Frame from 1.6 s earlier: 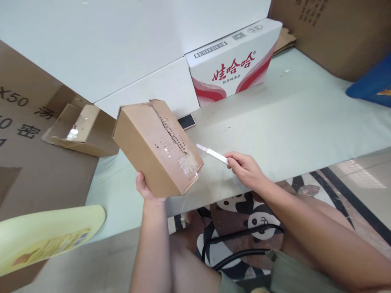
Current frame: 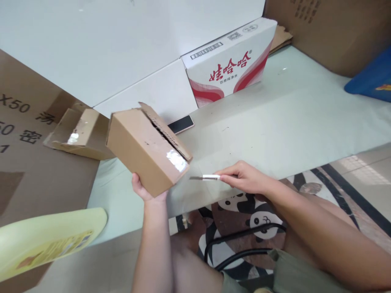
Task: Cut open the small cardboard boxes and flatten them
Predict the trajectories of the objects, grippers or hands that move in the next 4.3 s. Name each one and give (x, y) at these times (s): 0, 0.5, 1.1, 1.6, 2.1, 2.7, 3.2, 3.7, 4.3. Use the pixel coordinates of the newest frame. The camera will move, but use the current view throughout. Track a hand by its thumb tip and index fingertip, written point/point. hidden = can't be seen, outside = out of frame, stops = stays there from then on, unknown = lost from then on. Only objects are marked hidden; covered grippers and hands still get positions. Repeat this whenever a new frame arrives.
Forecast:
small brown cardboard box: (163, 152) (168, 152) (184, 159) (179, 166) (193, 184) (199, 175) (195, 184) (192, 183) (179, 170)
white utility knife: (211, 177) (221, 155) (223, 168) stops
right hand: (219, 178)/(213, 183) (226, 161)/(218, 150) (226, 161)/(222, 149) (226, 165)/(221, 151) (231, 197)/(214, 194) (234, 170)/(225, 174) (248, 162)/(241, 177) (249, 166)/(239, 167) (224, 167)/(220, 152)

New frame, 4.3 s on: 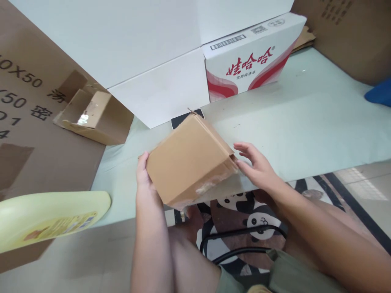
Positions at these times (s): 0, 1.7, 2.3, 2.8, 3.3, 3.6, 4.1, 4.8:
small brown cardboard box: (191, 160) (207, 148) (206, 175) outside outside (310, 26) stops
left hand: (149, 150)/(158, 153) (168, 151)/(175, 146) (154, 160)/(158, 143) (175, 158)/(182, 157) (190, 155)/(193, 158) (191, 160)/(192, 158) (163, 171)/(165, 173) (118, 181)/(119, 182)
right hand: (235, 162)/(233, 147) (221, 191)/(229, 196) (253, 162)/(246, 161) (351, 158)/(361, 169) (324, 63)/(339, 47) (308, 86)/(313, 79) (260, 94)/(263, 88) (84, 149)/(83, 147)

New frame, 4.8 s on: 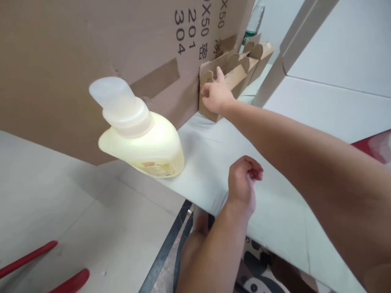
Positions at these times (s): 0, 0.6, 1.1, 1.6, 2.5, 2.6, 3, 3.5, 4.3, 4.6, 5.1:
small brown cardboard box: (221, 85) (232, 99) (342, 230) (354, 216) (362, 196) (353, 200) (313, 181) (302, 167) (299, 170) (302, 171) (296, 156)
white utility knife: (348, 234) (348, 234) (348, 234) (348, 234) (348, 234) (348, 234) (348, 234) (375, 232) (385, 248) (380, 246) (387, 245)
left hand: (254, 167)/(255, 168) (229, 163)/(236, 166) (324, 177)/(344, 179) (380, 203)/(354, 174) (316, 184)/(307, 188) (321, 192)/(309, 192) (316, 184)/(307, 181) (312, 176)/(301, 168) (309, 180)/(298, 170) (317, 185)/(302, 171) (310, 169)/(300, 159)
right hand: (201, 99)/(201, 97) (252, 117)/(244, 116) outside outside outside outside outside (387, 251)/(365, 243) outside/(380, 268) outside/(373, 266) outside/(375, 259)

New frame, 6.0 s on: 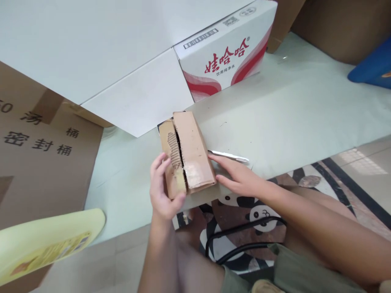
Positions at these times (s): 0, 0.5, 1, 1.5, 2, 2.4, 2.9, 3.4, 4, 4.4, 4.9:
small brown cardboard box: (186, 155) (172, 146) (188, 142) (196, 138) stops
left hand: (186, 195)/(170, 162) (144, 165)/(149, 161) unknown
right hand: (216, 177)/(205, 156) (210, 176)/(204, 159) (217, 167)/(211, 152) (219, 161)/(216, 147) (222, 155)/(224, 147) (225, 152)/(223, 150) (225, 151)/(223, 152) (226, 151)/(224, 153) stops

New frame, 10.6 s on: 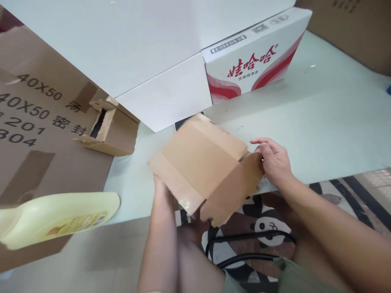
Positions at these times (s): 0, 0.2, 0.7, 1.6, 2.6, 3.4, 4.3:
small brown cardboard box: (206, 169) (198, 163) (202, 151) (311, 17) stops
small brown cardboard box: (111, 131) (111, 131) (111, 131) (111, 131) (119, 139) (202, 184) (201, 186)
right hand: (256, 142)/(250, 146) (246, 149)/(251, 137) (243, 156)/(240, 160) (330, 62)/(340, 48) (107, 157)/(110, 158) (230, 200)/(226, 201) (229, 229)/(215, 202)

